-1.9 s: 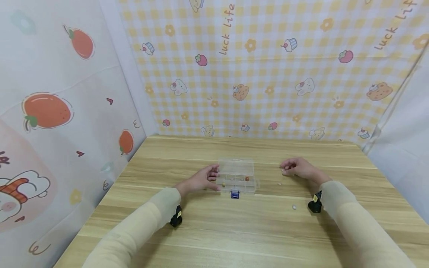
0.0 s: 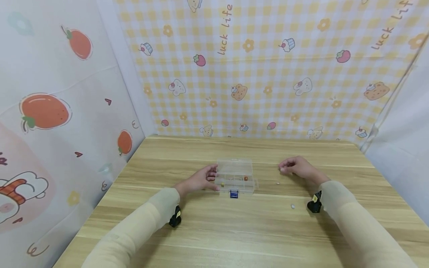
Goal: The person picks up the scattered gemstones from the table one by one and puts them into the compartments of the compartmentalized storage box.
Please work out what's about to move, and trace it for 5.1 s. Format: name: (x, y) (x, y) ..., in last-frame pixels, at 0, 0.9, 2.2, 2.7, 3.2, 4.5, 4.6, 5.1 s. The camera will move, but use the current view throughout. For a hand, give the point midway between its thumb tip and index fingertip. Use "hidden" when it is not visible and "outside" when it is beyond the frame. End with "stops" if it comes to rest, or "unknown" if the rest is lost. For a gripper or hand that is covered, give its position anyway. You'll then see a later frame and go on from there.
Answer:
small pale gemstone: (280, 169) (272, 167) (245, 173) (237, 176) (231, 179) (227, 183) stops
right hand: (279, 169) (271, 167) (245, 174) (235, 178) (228, 180) (224, 184) stops

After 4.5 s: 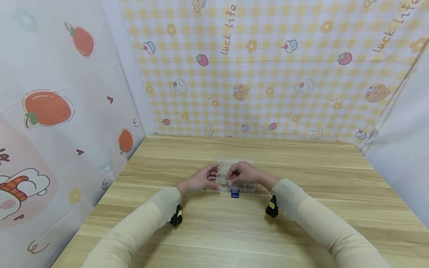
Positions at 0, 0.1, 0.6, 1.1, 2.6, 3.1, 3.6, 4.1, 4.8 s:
right hand: (225, 183) (225, 183) (225, 183) (225, 182) (272, 177) (283, 188) (290, 199) (292, 204) (292, 209)

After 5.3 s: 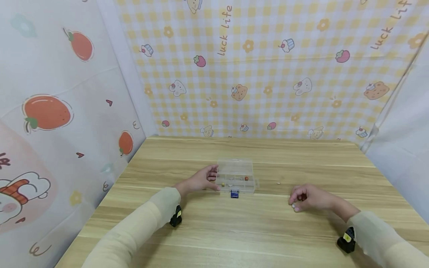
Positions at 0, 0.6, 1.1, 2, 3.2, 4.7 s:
round white gemstone: (293, 205) (293, 204) (293, 200) (275, 191) (254, 182) (240, 181)
right hand: (291, 210) (291, 208) (291, 203) (273, 193) (250, 183) (236, 182)

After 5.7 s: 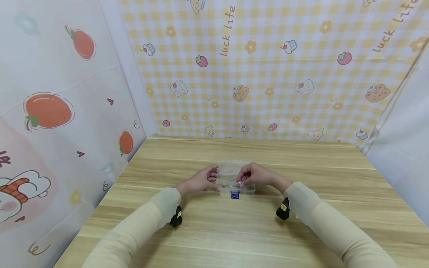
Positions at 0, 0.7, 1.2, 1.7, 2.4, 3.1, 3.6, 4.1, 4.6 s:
right hand: (237, 185) (236, 186) (242, 180) (255, 176) (273, 178) (276, 183) stops

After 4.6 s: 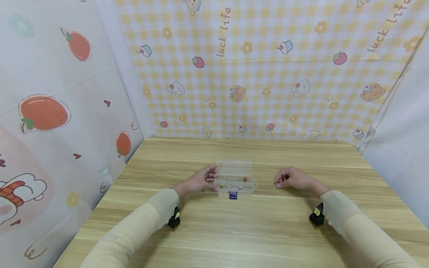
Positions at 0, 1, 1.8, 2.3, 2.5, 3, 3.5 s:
tiny clear gemstone: (276, 184) (262, 182) (250, 183) (246, 184) (246, 184) (245, 187) (245, 187)
right hand: (275, 186) (261, 184) (247, 185) (246, 186) (245, 186) (245, 186) (249, 182)

